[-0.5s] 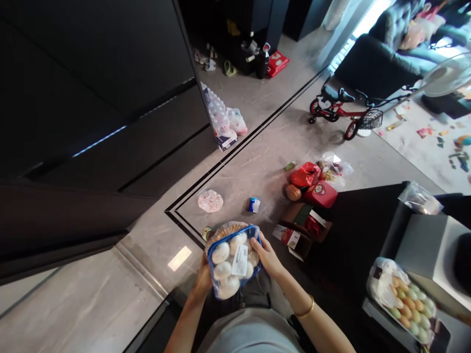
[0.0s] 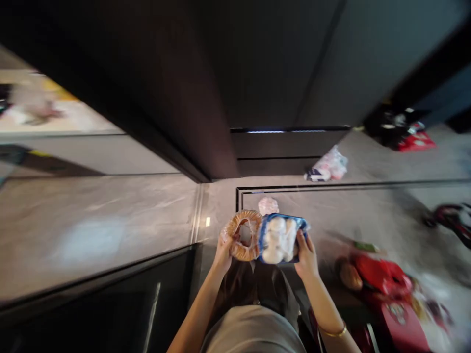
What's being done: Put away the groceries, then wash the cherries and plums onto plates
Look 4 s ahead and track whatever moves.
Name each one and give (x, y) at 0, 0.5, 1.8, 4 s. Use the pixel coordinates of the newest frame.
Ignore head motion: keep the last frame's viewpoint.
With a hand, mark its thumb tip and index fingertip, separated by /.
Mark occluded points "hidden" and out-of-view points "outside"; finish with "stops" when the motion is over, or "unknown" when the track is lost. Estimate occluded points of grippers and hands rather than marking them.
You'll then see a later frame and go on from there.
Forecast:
plastic-wrapped orange pumpkin piece: (245, 235) (103, 198) outside outside
blue tray of white mushrooms: (282, 239) (177, 182) outside outside
left hand: (240, 235)/(240, 224) (81, 204)/(99, 202) outside outside
right hand: (297, 231)/(294, 229) (177, 174)/(187, 173) outside outside

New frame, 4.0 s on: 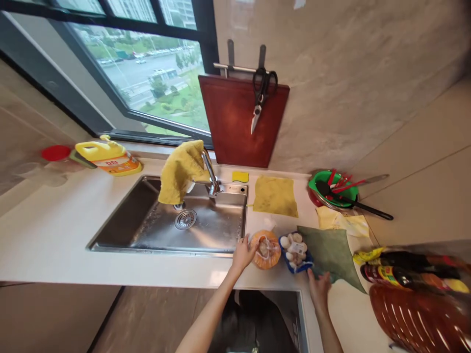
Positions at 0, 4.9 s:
left hand: (258, 243)/(251, 233) (191, 217)/(196, 222)
right hand: (309, 264)/(317, 265) (185, 210)/(190, 209)

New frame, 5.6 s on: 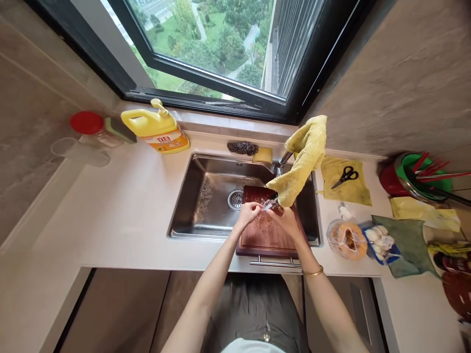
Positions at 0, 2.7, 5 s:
left hand: (258, 208)/(263, 209) (255, 220)/(255, 213) unknown
right hand: (268, 210)/(269, 205) (285, 232)/(285, 229) unknown

